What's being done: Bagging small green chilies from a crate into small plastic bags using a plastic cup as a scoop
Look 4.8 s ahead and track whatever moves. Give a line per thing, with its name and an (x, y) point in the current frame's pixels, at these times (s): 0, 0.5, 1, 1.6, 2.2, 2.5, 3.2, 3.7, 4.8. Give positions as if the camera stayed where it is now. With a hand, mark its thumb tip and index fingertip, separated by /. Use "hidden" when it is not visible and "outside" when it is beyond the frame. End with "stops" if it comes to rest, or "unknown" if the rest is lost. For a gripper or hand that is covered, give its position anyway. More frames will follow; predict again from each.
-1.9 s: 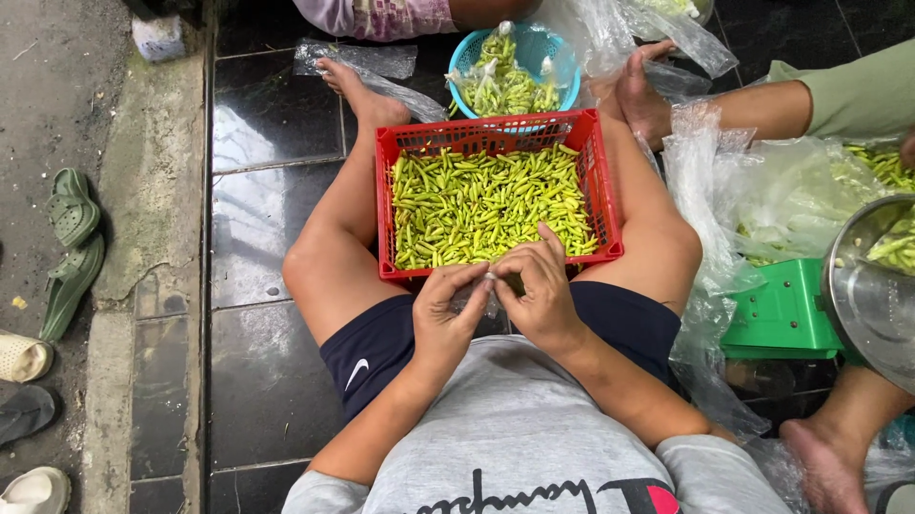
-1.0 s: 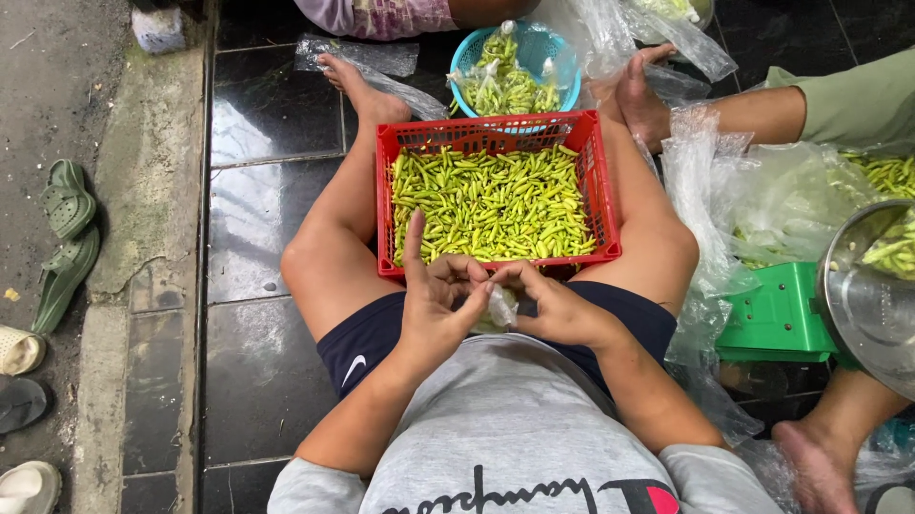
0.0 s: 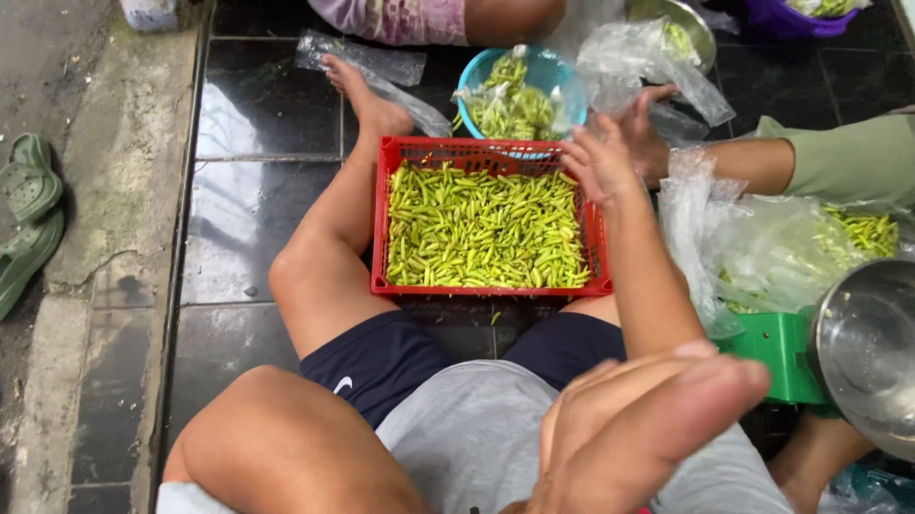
small clear plastic bag: hidden hidden (691, 202) (627, 222) (515, 234) (474, 234) (466, 246) (498, 258) (465, 291)
left hand: (319, 56)/(324, 81) (322, 58)/(328, 79) outside (336, 44)/(349, 80) (497, 242)/(492, 234) (492, 257)/(490, 249) (474, 288)/(463, 281) (471, 289)/(469, 292) (480, 300)/(478, 304)
right hand: (572, 128)/(600, 115) (654, 190)/(675, 182) (686, 238)/(698, 241) (622, 227)/(635, 222) (532, 242)/(536, 216) (508, 252)/(508, 247) (497, 285)/(493, 280) (496, 295)/(499, 274) (495, 301)/(486, 288)

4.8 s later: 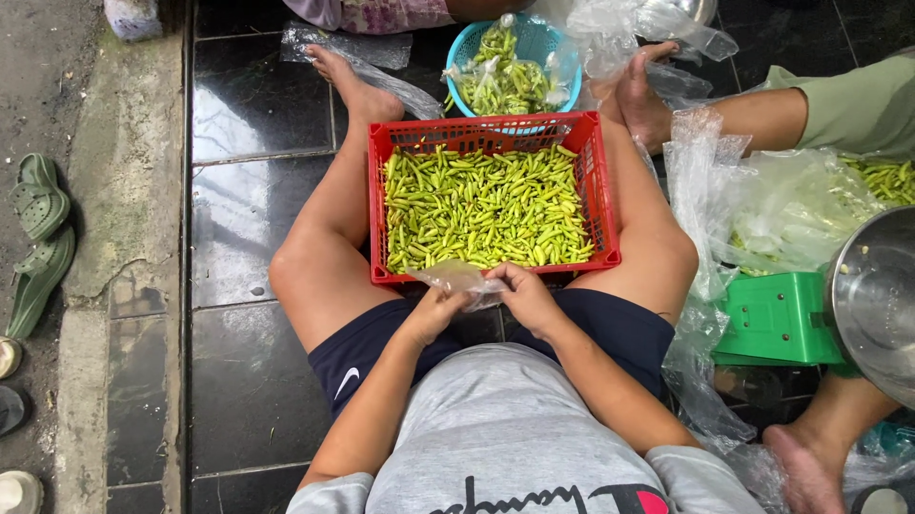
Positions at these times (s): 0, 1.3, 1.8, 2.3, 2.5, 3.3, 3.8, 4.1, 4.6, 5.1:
small clear plastic bag: (460, 281) (482, 268) (480, 257) (406, 213) (365, 198) (394, 199) (437, 204) (440, 204) (439, 209) (437, 212)
handful of green chilies: hidden hidden hidden hidden hidden hidden (477, 218) (481, 181) (439, 199) (432, 207)
left hand: (475, 290)/(473, 294) (480, 286)/(482, 264) (483, 263)/(480, 245) (433, 216)/(382, 181) (397, 189)/(329, 175) (425, 198)/(361, 171) (453, 218)/(416, 175) (453, 218)/(420, 173) (460, 224)/(420, 175) (461, 226)/(420, 175)
right hand: (492, 290)/(482, 277) (503, 278)/(500, 237) (495, 262)/(490, 248) (462, 179)/(447, 168) (416, 235)/(400, 192) (412, 240)/(409, 214) (467, 231)/(469, 217) (475, 195)/(470, 176) (456, 202)/(423, 184) (439, 210)/(422, 197)

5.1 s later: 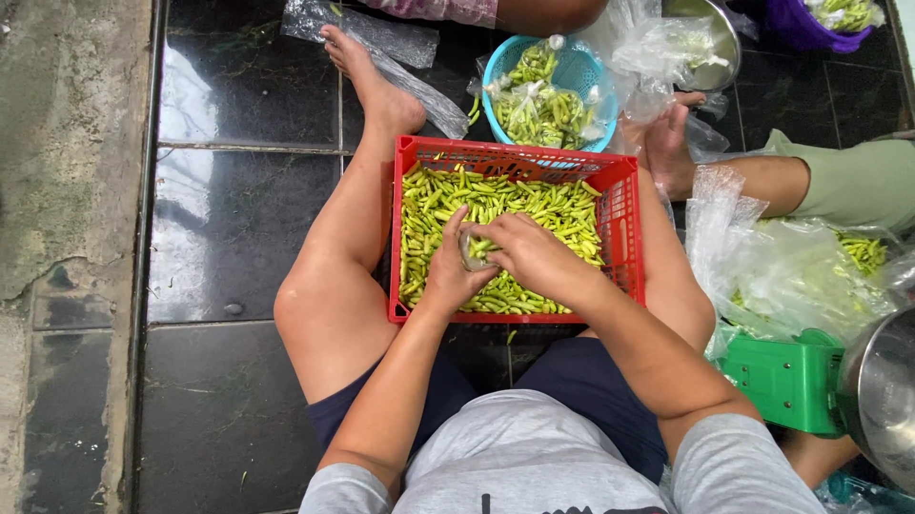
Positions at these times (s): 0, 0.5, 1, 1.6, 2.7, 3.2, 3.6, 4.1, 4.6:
small clear plastic bag: (476, 248) (476, 249) (479, 246) (489, 237) (470, 239) (461, 234) (467, 235) (466, 230) (460, 237)
handful of green chilies: hidden hidden hidden hidden hidden hidden (514, 252) (471, 229) (461, 232)
left hand: (500, 266)/(464, 206) (503, 268)/(468, 206) (502, 258)/(463, 203) (484, 237)/(480, 224) (462, 233)/(457, 219) (448, 224)/(449, 225) (459, 229)/(455, 229) (448, 226)/(450, 224) (439, 227)/(445, 222)
right hand: (490, 253)/(471, 235) (497, 240)/(473, 226) (500, 227)/(484, 211) (484, 240)/(494, 221) (449, 297)/(464, 255) (478, 290)/(474, 271) (505, 258)/(502, 247) (478, 220)/(472, 209) (478, 232)/(473, 219)

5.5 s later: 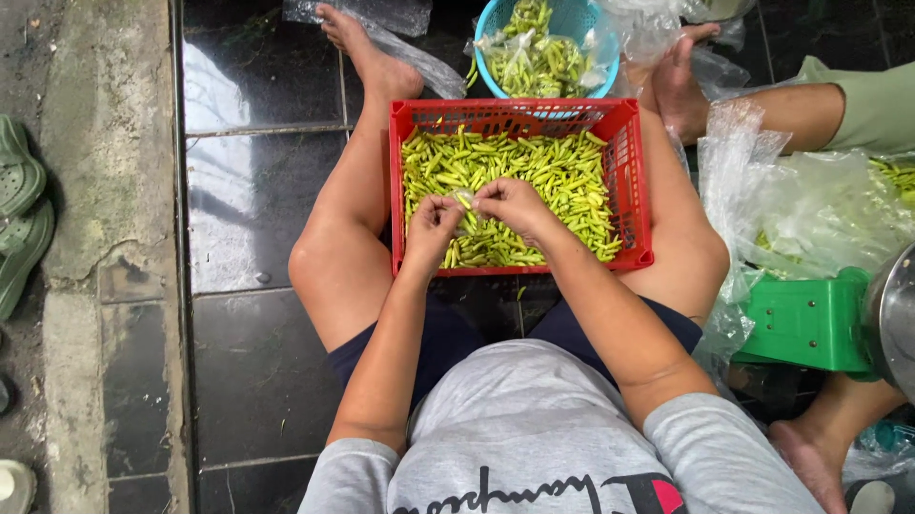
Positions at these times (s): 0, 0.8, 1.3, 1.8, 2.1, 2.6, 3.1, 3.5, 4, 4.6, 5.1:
small clear plastic bag: (465, 210) (480, 196) (479, 185) (478, 226) (474, 235) (474, 229) (484, 233) (474, 236) (471, 236) (481, 226) (477, 228)
left hand: (465, 207)/(458, 203) (460, 186)/(452, 170) (473, 176)/(465, 146) (463, 214)/(458, 222) (458, 218)/(457, 220) (461, 223)/(460, 227) (463, 223)/(464, 223) (452, 228)/(443, 217) (458, 231)/(456, 230) (466, 212)/(460, 220) (462, 213)/(458, 214)
right hand: (474, 204)/(476, 196) (505, 181)/(512, 165) (517, 165)/(502, 149) (493, 199)/(491, 195) (477, 227)/(483, 209) (479, 230)/(483, 206) (478, 239)/(481, 216) (477, 226)/(475, 208) (493, 232)/(466, 196) (506, 212)/(498, 199) (484, 269)/(489, 231)

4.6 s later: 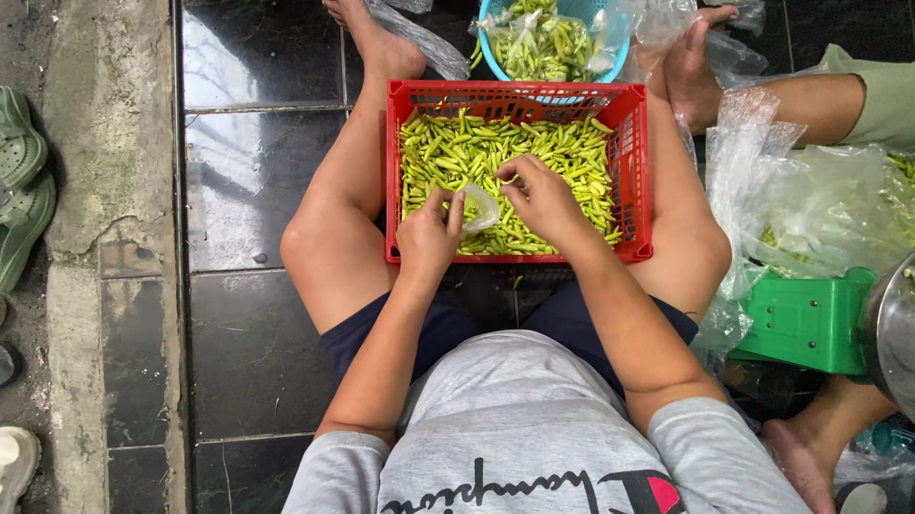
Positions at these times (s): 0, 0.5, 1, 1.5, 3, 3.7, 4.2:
small clear plastic bag: (476, 211) (472, 213) (470, 209) (471, 211) (470, 203) (451, 211) (514, 216)
left hand: (461, 196)/(455, 204) (457, 197)/(453, 197) (453, 195)/(452, 199) (461, 190)/(460, 196) (454, 188)/(452, 188) (404, 162)/(404, 136) (491, 267)/(490, 258)
right hand: (503, 197)/(496, 184) (481, 255)/(488, 216) (510, 221)/(503, 211) (482, 200)/(472, 185) (492, 186)/(485, 167) (503, 180)/(506, 158) (638, 152)/(650, 140)

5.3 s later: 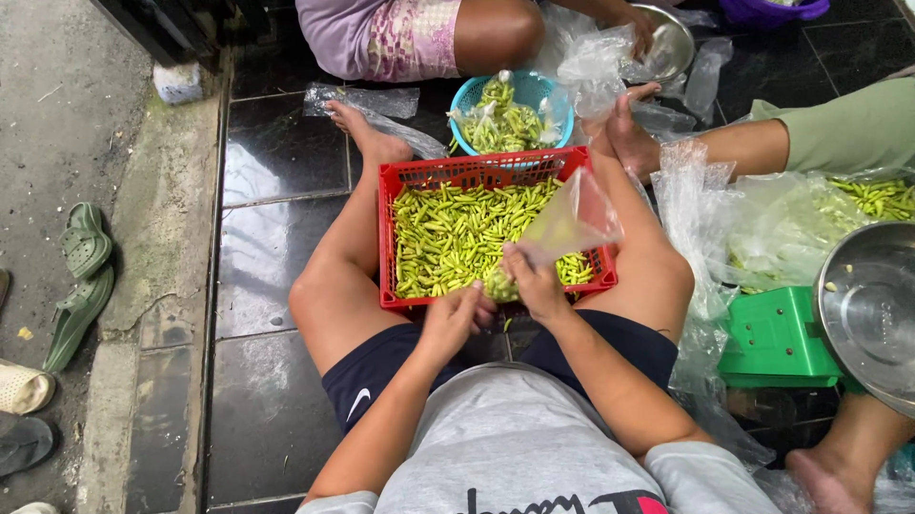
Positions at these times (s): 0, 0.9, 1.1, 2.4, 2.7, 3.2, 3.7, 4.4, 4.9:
small clear plastic bag: (543, 246) (509, 301) (503, 305) (495, 327) (498, 327) (507, 327) (516, 220) (504, 119) (504, 119)
small clear plastic bag: hidden hidden hidden hidden hidden hidden hidden (675, 199) (579, 224)
left hand: (481, 282)/(493, 305) (505, 352)/(504, 317) (500, 344)/(498, 328) (495, 313)/(495, 294) (489, 315)/(473, 278) (498, 321)/(485, 280) (468, 294)/(457, 260) (448, 319)/(449, 296) (467, 309)/(466, 288)
right hand: (509, 244)/(508, 271) (492, 315)/(481, 306) (494, 310)/(487, 312) (493, 308)/(499, 302) (496, 308)/(503, 306) (495, 347)/(480, 302) (496, 243)/(513, 223) (667, 234)/(681, 233) (584, 236)/(585, 229)

